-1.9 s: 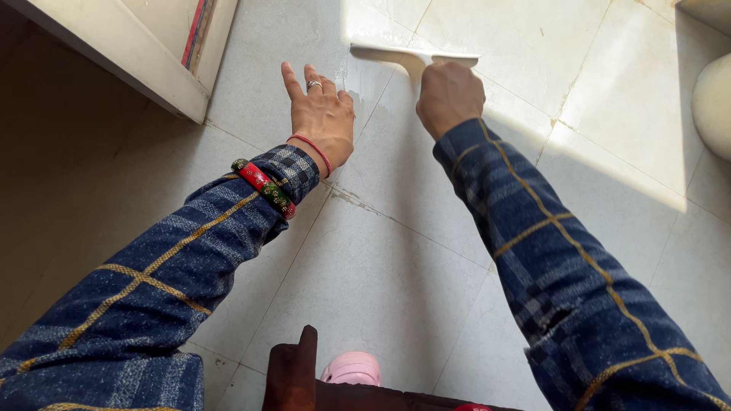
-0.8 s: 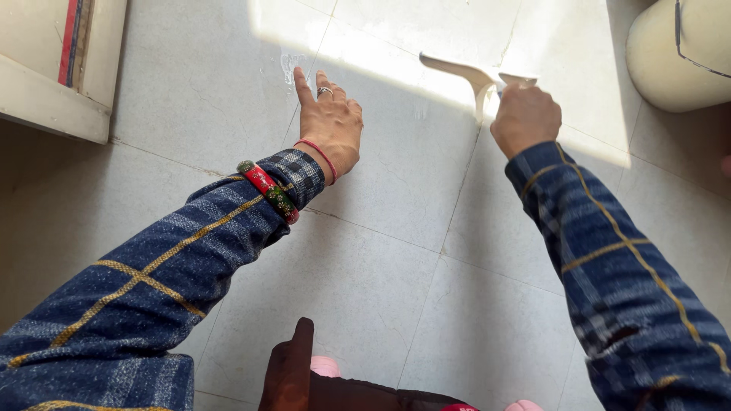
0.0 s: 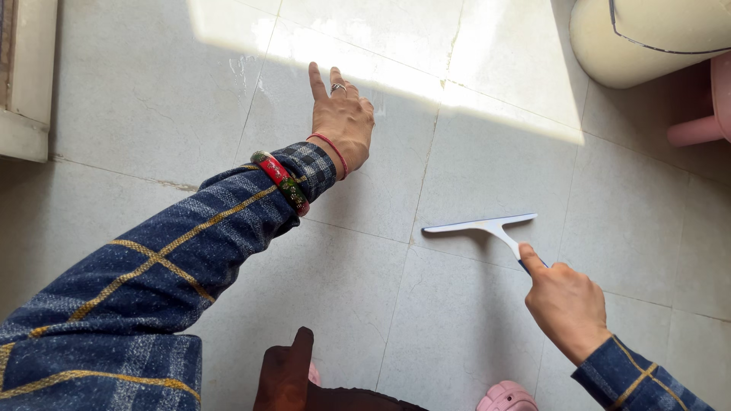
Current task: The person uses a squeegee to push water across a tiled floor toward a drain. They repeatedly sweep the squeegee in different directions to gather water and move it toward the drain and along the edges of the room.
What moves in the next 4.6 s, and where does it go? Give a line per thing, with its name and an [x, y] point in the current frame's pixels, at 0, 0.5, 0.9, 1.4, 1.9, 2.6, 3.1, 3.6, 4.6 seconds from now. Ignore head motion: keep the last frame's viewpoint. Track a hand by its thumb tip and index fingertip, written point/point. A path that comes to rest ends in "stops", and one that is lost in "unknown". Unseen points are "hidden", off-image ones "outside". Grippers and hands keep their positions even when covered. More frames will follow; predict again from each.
white and blue squeegee: [498, 232] [549, 52] [443, 215] [456, 92] [440, 139] [357, 94] outside [280, 116] [115, 137]
left hand: [339, 135]/[357, 106] [356, 127]/[365, 102] [343, 139]/[353, 113] [355, 142]/[361, 113] [345, 153]/[350, 121] [210, 129]/[195, 82] [142, 99]/[134, 71] [85, 63]/[71, 49] outside
right hand: [544, 278]/[525, 246] [560, 74]/[564, 68] [488, 260]/[470, 224] [480, 139]/[478, 111] [467, 179]/[469, 157] [372, 139]/[366, 105] outside [299, 162]/[309, 156] [157, 226]/[134, 190]

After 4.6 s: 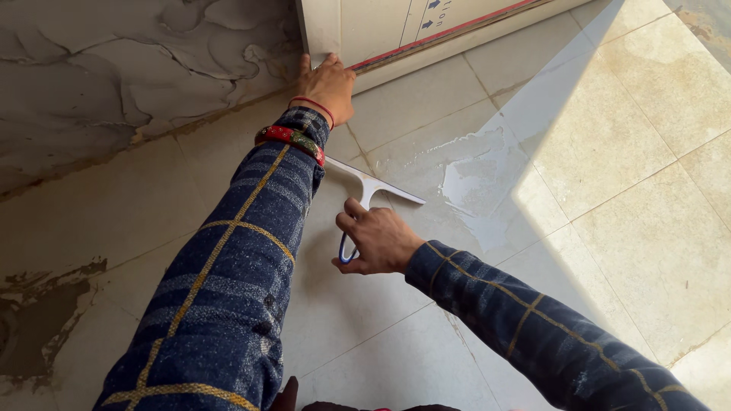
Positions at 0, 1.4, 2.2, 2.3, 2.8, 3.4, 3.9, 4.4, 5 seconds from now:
white and blue squeegee: [368, 191] [384, 157] [454, 215] [456, 217] [602, 144] [563, 250] [676, 154] [607, 301] [688, 193]
left hand: [341, 99]/[347, 81] [331, 105]/[341, 93] [408, 150]/[417, 138] [421, 158]/[432, 144] [455, 173]/[465, 160] [498, 194]/[516, 179] [502, 200]/[519, 185] [518, 211]/[537, 197] [519, 209]/[536, 195]
right hand: [346, 259]/[350, 227] [339, 184]/[349, 176] [433, 254]/[439, 243] [435, 256]/[443, 247] [598, 171]/[596, 155] [553, 295]/[557, 292] [655, 176]/[660, 172] [589, 344]/[597, 345] [671, 203]/[675, 211]

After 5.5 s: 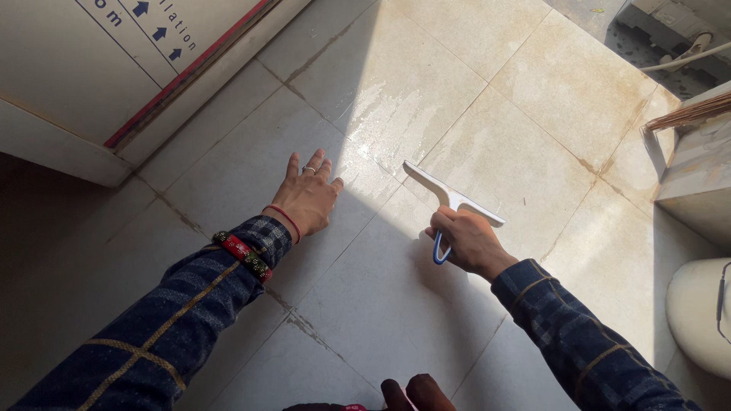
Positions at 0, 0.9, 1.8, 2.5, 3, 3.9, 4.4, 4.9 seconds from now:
white and blue squeegee: [452, 203] [424, 218] [467, 261] [502, 156] [526, 279] [565, 327] [569, 157] [577, 365]
left hand: [322, 201]/[336, 181] [322, 209]/[333, 189] [336, 208]/[348, 188] [343, 208]/[356, 185] [392, 207]/[399, 178] [441, 244]/[444, 214] [467, 248]/[468, 217] [468, 263]/[468, 233]
right hand: [427, 235]/[442, 237] [404, 255]/[417, 255] [462, 304]/[457, 280] [504, 174]/[498, 159] [529, 314]/[519, 297] [569, 372]/[560, 353] [561, 168]/[558, 156] outside/[574, 391]

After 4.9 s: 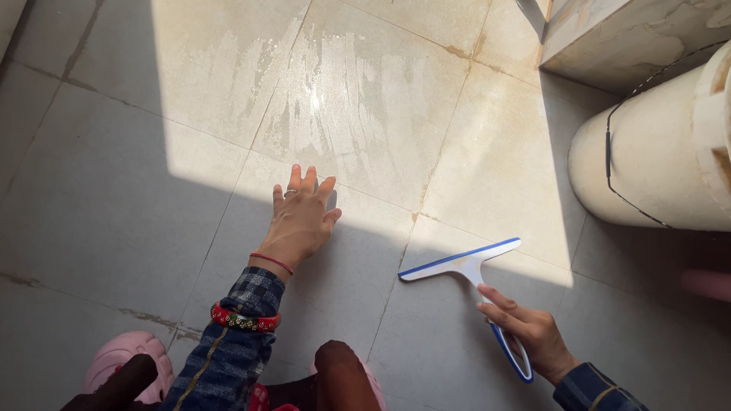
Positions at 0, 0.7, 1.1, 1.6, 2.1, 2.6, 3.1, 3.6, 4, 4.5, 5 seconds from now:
white and blue squeegee: [472, 273] [398, 62] [478, 253] [435, 106] [433, 120] [426, 115] [487, 261] [395, 84] [435, 173] [415, 205] [349, 119]
left hand: [338, 212]/[332, 180] [345, 196]/[336, 163] [344, 215]/[338, 186] [352, 210]/[344, 181] [364, 215]/[357, 186] [376, 210]/[369, 183] [375, 200]/[368, 171] [350, 191]/[341, 162] [351, 192]/[342, 162] [359, 186]/[352, 158] [309, 150]/[300, 122]
right hand: [491, 315]/[476, 298] [410, 87]/[396, 70] [495, 285]/[480, 269] [442, 130]/[433, 117] [489, 185]/[484, 181] [413, 171]/[439, 148] [517, 314]/[513, 278] [413, 116]/[415, 106] [477, 213]/[461, 183] [458, 242]/[441, 219] [399, 156]/[385, 139]

